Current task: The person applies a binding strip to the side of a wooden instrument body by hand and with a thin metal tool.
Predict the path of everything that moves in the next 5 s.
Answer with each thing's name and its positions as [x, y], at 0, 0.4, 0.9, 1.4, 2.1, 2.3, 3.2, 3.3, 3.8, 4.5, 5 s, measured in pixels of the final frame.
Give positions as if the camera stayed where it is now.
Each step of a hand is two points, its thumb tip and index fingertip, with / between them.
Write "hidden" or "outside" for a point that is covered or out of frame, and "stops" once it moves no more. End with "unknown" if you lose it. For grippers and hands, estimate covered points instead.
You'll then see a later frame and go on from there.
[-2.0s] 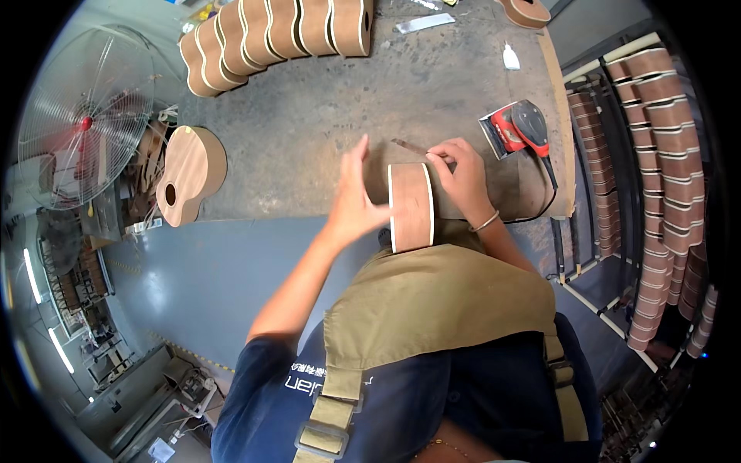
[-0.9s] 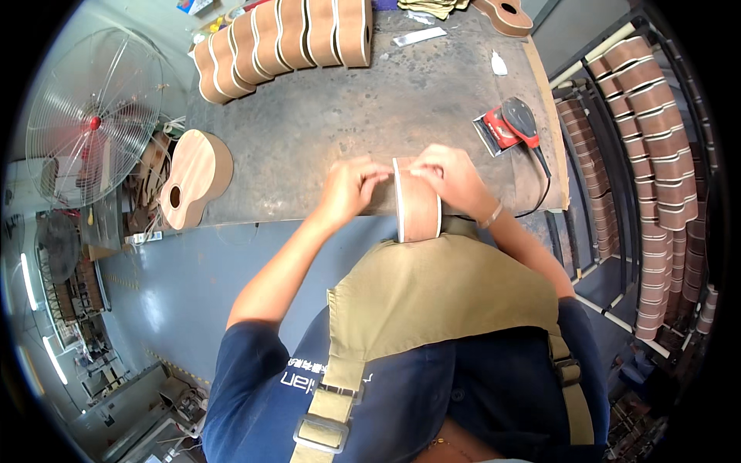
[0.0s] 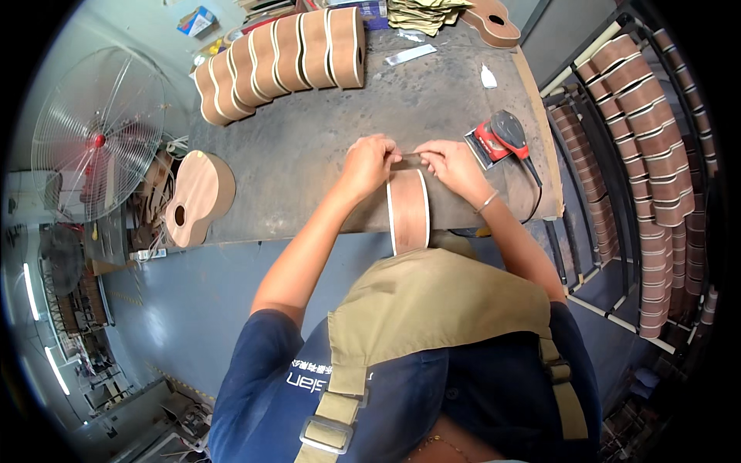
wooden ukulele body with white binding: [408, 211] [404, 214] [403, 212] [405, 208] [406, 208] [405, 207] [408, 208] [407, 203] [407, 207] [404, 211] [411, 239]
thin metal scraper blade: [411, 156] [407, 179] [410, 171] [411, 168] [415, 203] [417, 215] [417, 195] [420, 215] [466, 193] [440, 189] [444, 238]
left hand: [393, 157]/[395, 154] [390, 181]/[394, 180] [398, 171]/[397, 172] [393, 172]/[392, 170] [388, 215]/[398, 208] [389, 225]/[406, 218] [399, 203]/[408, 195] [402, 227]/[411, 217] [369, 160]/[372, 164] [371, 194]/[370, 168] [412, 257]/[386, 225]
right hand: [428, 155]/[417, 151] [426, 184]/[412, 176] [424, 176]/[411, 170] [430, 180]/[414, 168] [436, 214]/[422, 201] [436, 226]/[425, 209] [441, 204]/[428, 192] [437, 234]/[427, 213] [466, 205]/[461, 204] [435, 203]/[437, 206] [441, 249]/[441, 251]

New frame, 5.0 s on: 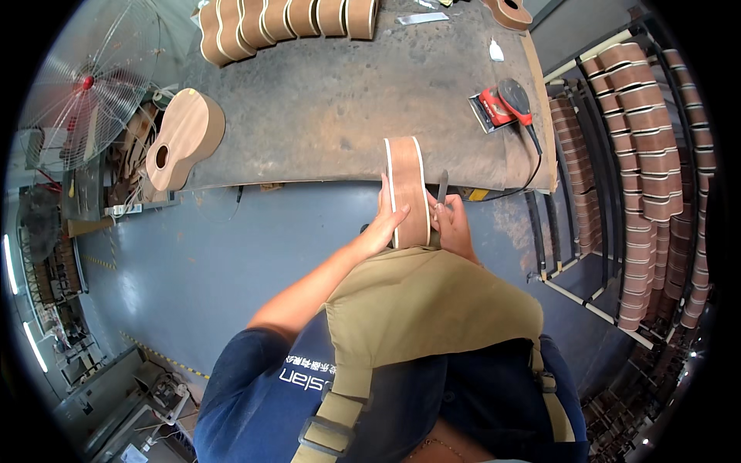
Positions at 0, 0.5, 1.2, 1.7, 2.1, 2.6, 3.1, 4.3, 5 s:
wooden ukulele body with white binding: [408, 192] [405, 187] [405, 177] [403, 176] [403, 172] [402, 171] [401, 168] [406, 167] [400, 188]
thin metal scraper blade: [442, 193] [391, 126] [388, 137] [392, 193] [390, 151] [406, 118] [407, 161] [419, 161] [468, 186]
left hand: [410, 207]/[383, 175] [389, 144]/[360, 106] [369, 143]/[375, 139] [374, 199]/[377, 198] [368, 161]/[377, 156] [390, 113]/[393, 115] [390, 164]/[401, 161] [402, 164]/[402, 164] [392, 156]/[412, 150]
right hand: [439, 204]/[438, 206] [405, 132]/[406, 131] [404, 138]/[396, 134] [411, 198]/[404, 192] [407, 157]/[402, 149] [416, 120]/[413, 117] [424, 180]/[413, 161] [433, 168]/[425, 161] [474, 198]/[472, 190]

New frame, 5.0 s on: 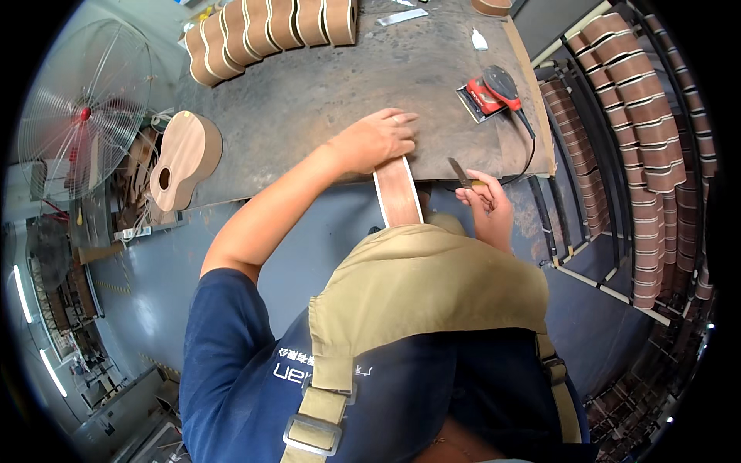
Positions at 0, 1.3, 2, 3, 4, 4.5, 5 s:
wooden ukulele body with white binding: [396, 185] [397, 138] [395, 131] [390, 119] [384, 111] [393, 122] [370, 128]
thin metal scraper blade: [462, 176] [377, 103] [374, 92] [386, 146] [398, 132] [427, 164] [453, 129]
left hand: [384, 155]/[403, 147] [363, 107]/[367, 104] [363, 96]/[364, 93] [363, 153]/[371, 145] [381, 144]/[389, 128] [381, 129]/[403, 113] [351, 132]/[336, 138]
right hand: [470, 188]/[466, 180] [392, 104]/[387, 101] [388, 94]/[380, 88] [412, 146]/[396, 135] [423, 151]/[407, 128] [439, 166]/[436, 155] [451, 134]/[447, 132]

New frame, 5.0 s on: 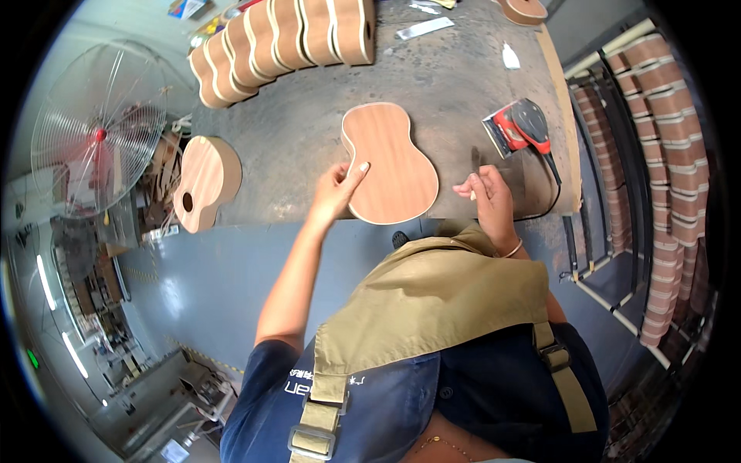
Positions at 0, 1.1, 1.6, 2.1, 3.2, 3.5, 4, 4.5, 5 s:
wooden ukulele body with white binding: [389, 163] [388, 178] [384, 179] [390, 177] [385, 168] [389, 166] [390, 163] [390, 171] [392, 179]
thin metal scraper blade: [475, 171] [369, 125] [406, 161] [380, 229] [413, 127] [428, 180] [419, 210] [411, 237] [507, 238]
left hand: [369, 171]/[355, 171] [358, 132]/[356, 134] [393, 129]/[381, 126] [401, 125]/[391, 122] [381, 185]/[354, 168] [384, 179]/[362, 161] [383, 170]/[361, 156] [368, 231]/[372, 189] [371, 132]/[362, 122]
right hand: [472, 177]/[468, 174] [378, 125]/[371, 124] [409, 167]/[404, 162] [388, 231]/[388, 222] [406, 126]/[401, 123] [423, 181]/[425, 173] [361, 237]/[357, 232] [421, 217]/[412, 211] [485, 234]/[507, 228]

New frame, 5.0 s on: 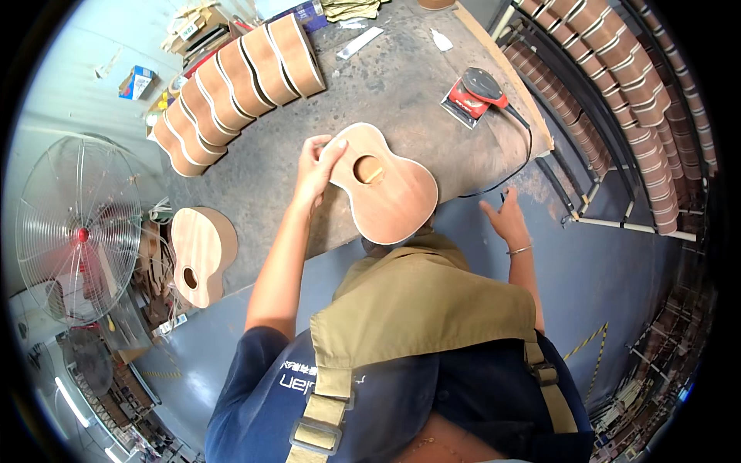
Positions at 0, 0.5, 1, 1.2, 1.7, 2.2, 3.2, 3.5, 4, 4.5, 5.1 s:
wooden ukulele body with white binding: [382, 185] [384, 192] [381, 191] [381, 192] [384, 193] [382, 197] [382, 197] [378, 200] [380, 203] [381, 202] [386, 200]
thin metal scraper blade: [504, 199] [411, 141] [360, 143] [377, 146] [427, 187] [422, 179] [430, 198] [394, 149] [417, 202] [408, 244] [453, 193]
left hand: [348, 147]/[336, 144] [370, 172]/[350, 147] [373, 172]/[351, 151] [370, 172]/[349, 151] [368, 165]/[347, 146] [359, 197]/[356, 163] [363, 201]/[360, 169] [380, 211]/[365, 173] [383, 212]/[368, 174] [382, 211]/[367, 172] [384, 224]/[376, 233]
right hand: [483, 204]/[500, 191] [411, 142]/[402, 136] [366, 143]/[357, 142] [382, 152]/[374, 149] [429, 193]/[422, 188] [421, 182]/[415, 176] [425, 202]/[424, 195] [400, 153]/[393, 148] [416, 205]/[414, 196] [404, 254]/[398, 247] [449, 194]/[441, 190]

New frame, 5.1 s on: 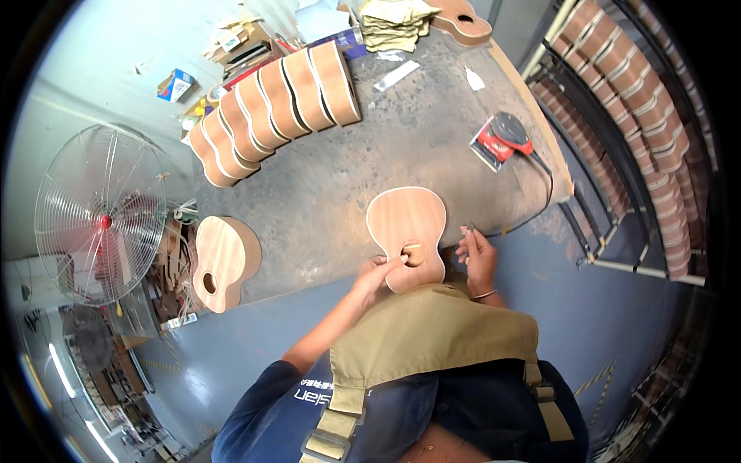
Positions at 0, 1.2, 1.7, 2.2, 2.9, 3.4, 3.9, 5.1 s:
wooden ukulele body with white binding: [408, 234] [399, 78] stops
thin metal scraper blade: [471, 233] [499, 206] [498, 229] [441, 195] [443, 202] [401, 216] [414, 258] [425, 227]
wooden ukulele body with white binding: [335, 83] [331, 79] [336, 95] [424, 236] [431, 246] [429, 248] stops
left hand: [403, 257]/[395, 264] [351, 106]/[316, 105] [363, 127]/[335, 126] [443, 283]/[409, 262] [405, 272]/[395, 242] [389, 223]/[389, 220] [394, 264]/[399, 261] [404, 236]/[406, 236]
right hand: [468, 233]/[460, 229] [496, 208]/[493, 207] [495, 232]/[496, 228] [430, 232]/[427, 186] [446, 208]/[444, 206] [412, 213]/[412, 211] [435, 248]/[431, 247] [439, 230]/[429, 225]

